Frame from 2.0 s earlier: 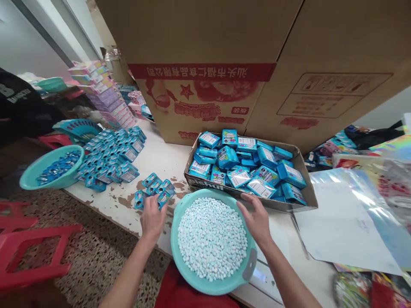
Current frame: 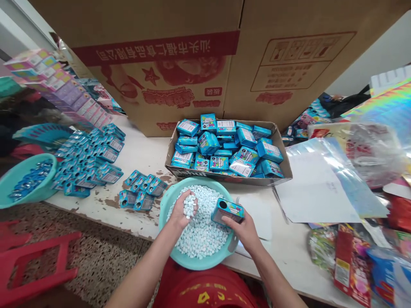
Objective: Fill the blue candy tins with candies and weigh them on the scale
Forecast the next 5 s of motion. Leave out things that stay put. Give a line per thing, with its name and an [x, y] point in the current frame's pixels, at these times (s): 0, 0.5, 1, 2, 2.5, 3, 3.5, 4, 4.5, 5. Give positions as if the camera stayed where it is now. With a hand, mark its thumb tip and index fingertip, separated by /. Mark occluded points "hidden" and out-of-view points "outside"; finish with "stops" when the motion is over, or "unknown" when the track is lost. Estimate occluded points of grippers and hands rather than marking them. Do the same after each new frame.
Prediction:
blue candy tin: [228, 211] [215, 216] [215, 214] [209, 219] [210, 221] [220, 219] [222, 218] [218, 220] [219, 220] [214, 214]
left hand: [192, 190]/[192, 196] [199, 189]/[199, 194] [203, 186]/[202, 197] [198, 193]/[200, 201] [205, 196]/[206, 204] [211, 204]/[210, 201] [196, 192]/[197, 199] [206, 190]/[205, 200] [201, 206]/[199, 204] [203, 195]/[209, 195]
right hand: [224, 216]/[227, 209] [209, 221]/[213, 212] [210, 219]/[215, 212] [207, 223]/[209, 215] [206, 224]/[209, 215] [217, 224]/[222, 215] [219, 223]/[224, 215] [215, 223]/[218, 216] [218, 226]/[223, 217] [209, 219]/[216, 210]

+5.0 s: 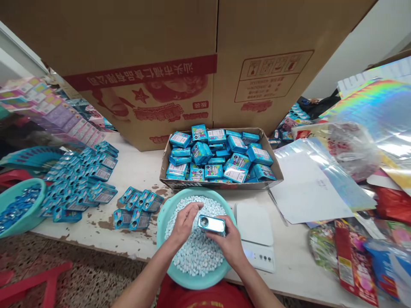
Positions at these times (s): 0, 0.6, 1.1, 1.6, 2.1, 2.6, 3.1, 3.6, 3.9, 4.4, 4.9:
blue candy tin: [212, 225] [261, 214] [257, 215] stops
blue candy tin: [180, 152] [183, 151] [199, 175] [231, 226] [223, 232] [228, 224] [227, 235] [214, 233] [211, 234] stops
left hand: [199, 207]/[205, 206] [186, 154]/[178, 141] [193, 182]/[196, 172] [194, 217]/[189, 209] [201, 223]/[198, 219] [205, 223]/[199, 217] [191, 207]/[194, 213] [197, 207]/[197, 210] [198, 206]/[197, 212] [200, 209]/[201, 212] [198, 208]/[199, 216]
right hand: [207, 231]/[214, 220] [257, 211]/[267, 213] [253, 234]/[282, 227] [236, 231]/[236, 221] [226, 231]/[222, 228] [235, 226]/[236, 218] [223, 234]/[230, 224] [206, 238]/[210, 226] [204, 240]/[209, 228] stops

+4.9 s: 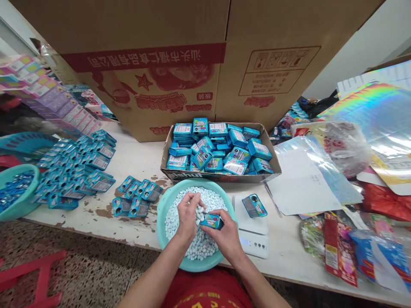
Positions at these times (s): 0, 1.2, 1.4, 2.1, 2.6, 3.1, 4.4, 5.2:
blue candy tin: [211, 222] [221, 221] [221, 220] [213, 220] [213, 219] [213, 221] [239, 228] [299, 272]
left hand: [200, 195]/[201, 202] [212, 215]/[212, 212] [204, 215]/[203, 216] [198, 192]/[196, 196] [197, 189]/[197, 200] [200, 189]/[199, 202] [214, 201]/[215, 199] [243, 195]/[251, 186]
right hand: [204, 225]/[209, 214] [215, 225]/[223, 216] [215, 223]/[223, 215] [205, 224]/[210, 214] [205, 223]/[211, 214] [206, 223]/[211, 214] [236, 238]/[242, 225] [294, 270]/[302, 268]

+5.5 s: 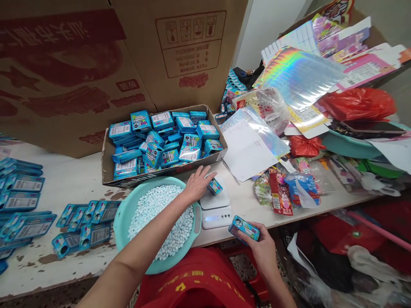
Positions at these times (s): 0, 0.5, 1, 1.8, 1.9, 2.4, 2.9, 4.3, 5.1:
blue candy tin: [215, 187] [216, 186] [214, 187] [217, 186] [215, 186] [198, 181] [197, 181] [215, 185] [215, 185]
blue candy tin: [245, 229] [241, 225] [241, 224] [240, 226] [241, 227] [237, 226] [239, 226] [236, 220] [240, 220]
left hand: [203, 186]/[215, 174] [213, 190]/[211, 184] [195, 183]/[196, 179] [216, 193]/[214, 182] [215, 190]/[212, 183] [197, 183]/[193, 177] [196, 182]/[192, 177] [203, 177]/[205, 177] [204, 179]/[207, 181]
right hand: [239, 229]/[246, 224] [236, 224]/[242, 220] [236, 224]/[243, 220] [235, 226]/[242, 221] [236, 226]/[243, 221] [233, 227]/[240, 222] [234, 226]/[241, 220] [232, 220]/[239, 216] [236, 220]/[242, 216]

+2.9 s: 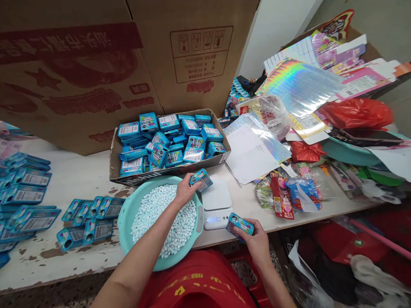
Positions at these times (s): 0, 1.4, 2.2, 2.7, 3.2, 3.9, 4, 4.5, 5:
blue candy tin: [201, 181] [219, 184] [219, 184] [219, 184] [219, 184] [219, 184] [219, 184] [220, 183] [208, 180]
blue candy tin: [241, 226] [238, 221] [241, 221] [243, 225] [241, 226] [249, 226] [252, 227] [253, 227] [236, 205]
left hand: [199, 182]/[196, 177] [206, 177]/[209, 177] [208, 179]/[210, 181] [209, 180]/[209, 182] [209, 180]/[210, 182] [223, 179]/[218, 173] [224, 180]/[218, 172] [224, 182]/[218, 174] [209, 178]/[203, 177]
right hand: [236, 226]/[242, 220] [234, 220]/[241, 216] [238, 220]/[244, 217] [239, 223]/[245, 219] [237, 225]/[243, 221] [246, 225]/[252, 221] [248, 225]/[255, 222] [249, 224]/[257, 221] [231, 206]/[238, 200]

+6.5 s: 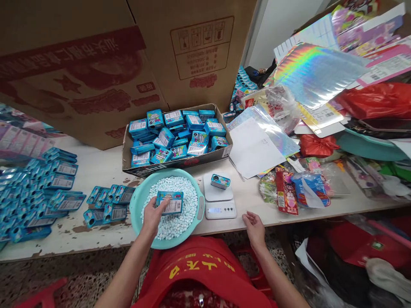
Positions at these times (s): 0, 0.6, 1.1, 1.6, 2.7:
blue candy tin: [170, 203] [157, 212] [146, 247] [50, 273] [110, 219]
blue candy tin: [220, 181] [220, 181] [165, 217] [50, 263] [111, 221]
left hand: [168, 198]/[163, 196] [160, 210]/[157, 205] [151, 251]/[154, 234] [56, 278]/[51, 266] [122, 218]/[103, 229]
right hand: [243, 214]/[247, 213] [222, 191]/[232, 180] [162, 219]/[151, 213] [84, 237]/[92, 217] [92, 210]/[114, 186]

